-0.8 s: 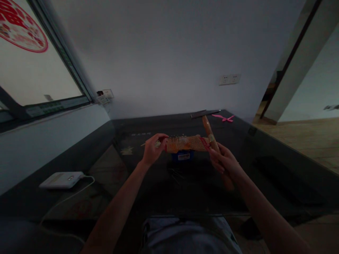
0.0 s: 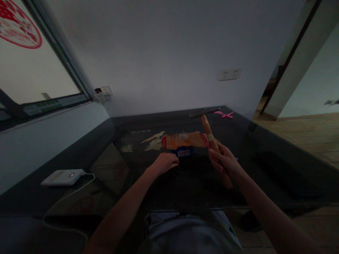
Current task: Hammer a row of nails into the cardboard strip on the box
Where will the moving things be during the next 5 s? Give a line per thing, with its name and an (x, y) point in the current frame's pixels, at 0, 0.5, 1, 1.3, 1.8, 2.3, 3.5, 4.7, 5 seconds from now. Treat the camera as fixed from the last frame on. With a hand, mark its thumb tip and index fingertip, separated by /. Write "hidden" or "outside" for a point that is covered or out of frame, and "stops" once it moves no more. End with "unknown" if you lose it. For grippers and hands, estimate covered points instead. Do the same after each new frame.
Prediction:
wooden-handled hammer: (211, 138) (212, 138) (212, 138) (212, 138) (211, 138) (210, 138) (205, 128) stops
small metal nail: hidden (177, 156) (188, 153) (177, 127) (181, 133) stops
left hand: (177, 165)/(177, 164) (174, 162)/(176, 162) (186, 154)/(185, 152) (177, 126)/(176, 125) (181, 133)/(180, 132) (182, 133)/(181, 132) stops
right hand: (209, 151)/(208, 147) (209, 150)/(209, 146) (210, 149)/(209, 146) (210, 149)/(209, 145) (209, 150)/(208, 147) (207, 151)/(206, 148) (208, 137)/(211, 138) (207, 142)/(210, 141) (207, 142)/(210, 142)

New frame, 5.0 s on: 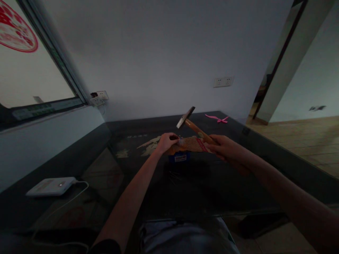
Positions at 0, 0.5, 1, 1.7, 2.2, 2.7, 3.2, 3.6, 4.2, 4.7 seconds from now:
wooden-handled hammer: (202, 135) (216, 140) (213, 143) (215, 142) (214, 143) (213, 143) (212, 143) (212, 144) (213, 143) (210, 133)
small metal nail: hidden hidden hidden hidden (177, 161) (177, 158) (176, 158) (181, 131) (181, 138) (180, 138)
left hand: (179, 141)/(179, 140) (173, 150)/(176, 148) (172, 184)/(173, 180) (167, 177)/(170, 176) (174, 161)/(176, 162) (175, 161)/(176, 158) (174, 160)/(175, 159) (181, 130)/(181, 130) (182, 137)/(182, 137) (183, 138)/(182, 139)
right hand: (204, 147)/(207, 147) (213, 150)/(213, 148) (211, 152)/(212, 151) (211, 151)/(212, 150) (209, 152)/(212, 151) (208, 152)/(211, 151) (208, 152)/(210, 151) (208, 153)/(210, 151) (208, 152)/(210, 151) (211, 146)/(212, 142)

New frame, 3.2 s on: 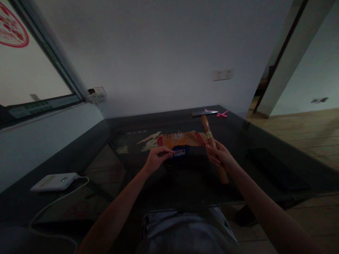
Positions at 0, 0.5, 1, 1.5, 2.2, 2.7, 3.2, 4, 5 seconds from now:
wooden-handled hammer: (210, 137) (210, 137) (211, 136) (208, 126) (203, 125) (204, 126) (213, 129) (214, 138) (212, 139)
small metal nail: (174, 152) (179, 125) (179, 133) (179, 133) (179, 133) (180, 134) hidden hidden hidden
left hand: (172, 154)/(174, 153) (179, 125)/(179, 125) (180, 132)/(180, 132) (181, 133)/(180, 133) (181, 133)/(180, 134) (181, 133)/(181, 134) (178, 133)/(177, 127) (171, 167)/(173, 167) (177, 173)/(178, 172)
right hand: (206, 146)/(208, 145) (206, 146)/(208, 145) (206, 145)/(208, 144) (208, 140)/(210, 136) (208, 138)/(211, 135) (210, 138)/(211, 136) (210, 141)/(211, 139) (210, 147)/(212, 146) (209, 149)/(210, 147)

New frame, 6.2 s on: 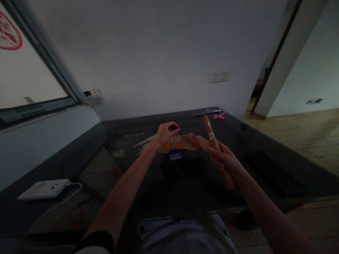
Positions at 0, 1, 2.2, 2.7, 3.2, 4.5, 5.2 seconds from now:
wooden-handled hammer: (212, 138) (207, 129) (203, 129) (202, 135) (202, 132) (205, 142) (208, 142)
small metal nail: (179, 131) (178, 136) (178, 137) (177, 139) (178, 138) hidden hidden
left hand: (179, 130)/(179, 129) (179, 136)/(179, 136) (180, 138)/(178, 138) (179, 138)/(179, 137) (179, 138)/(179, 137) (176, 167)/(178, 164) (170, 170)/(174, 170)
right hand: (208, 148)/(210, 146) (205, 142)/(208, 140) (207, 141)/(208, 139) (207, 144)/(208, 142) (207, 144)/(208, 142) (204, 155)/(203, 151) (205, 153)/(205, 150)

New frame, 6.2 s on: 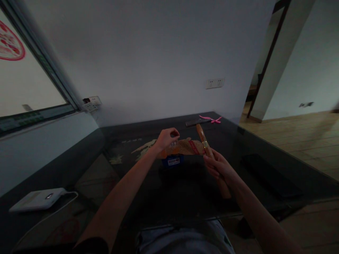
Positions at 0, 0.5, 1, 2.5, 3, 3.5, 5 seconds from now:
wooden-handled hammer: (206, 145) (203, 146) (207, 140) (203, 141) (211, 137) (213, 144) (210, 145)
left hand: (179, 137)/(179, 136) (179, 141)/(179, 140) (178, 141)/(179, 140) (179, 143)/(179, 142) (174, 137)/(175, 131) (168, 174)/(170, 170) (180, 134)/(180, 133)
right hand: (203, 156)/(203, 153) (201, 157)/(199, 151) (204, 150)/(206, 149) (207, 151)/(207, 148) (212, 152)/(213, 149) (210, 155)/(210, 152) (207, 158)/(208, 154)

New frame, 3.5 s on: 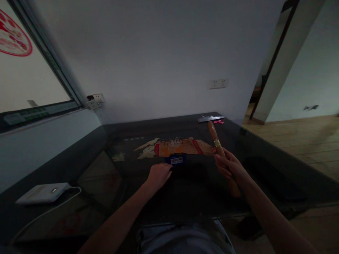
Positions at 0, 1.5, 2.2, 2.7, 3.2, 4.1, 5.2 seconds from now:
wooden-handled hammer: (218, 144) (214, 145) (212, 147) (212, 139) (210, 138) (210, 135) (216, 134)
small metal nail: hidden (184, 134) (186, 140) stops
left hand: (170, 172)/(173, 169) (184, 133)/(184, 133) (185, 140)/(185, 140) (185, 141)/(185, 141) unknown
right hand: (215, 155)/(214, 152) (212, 158)/(212, 154) (210, 158)/(210, 155) (212, 151)/(213, 148) (213, 149)/(213, 146) (214, 147)/(215, 146) (220, 147)/(219, 144)

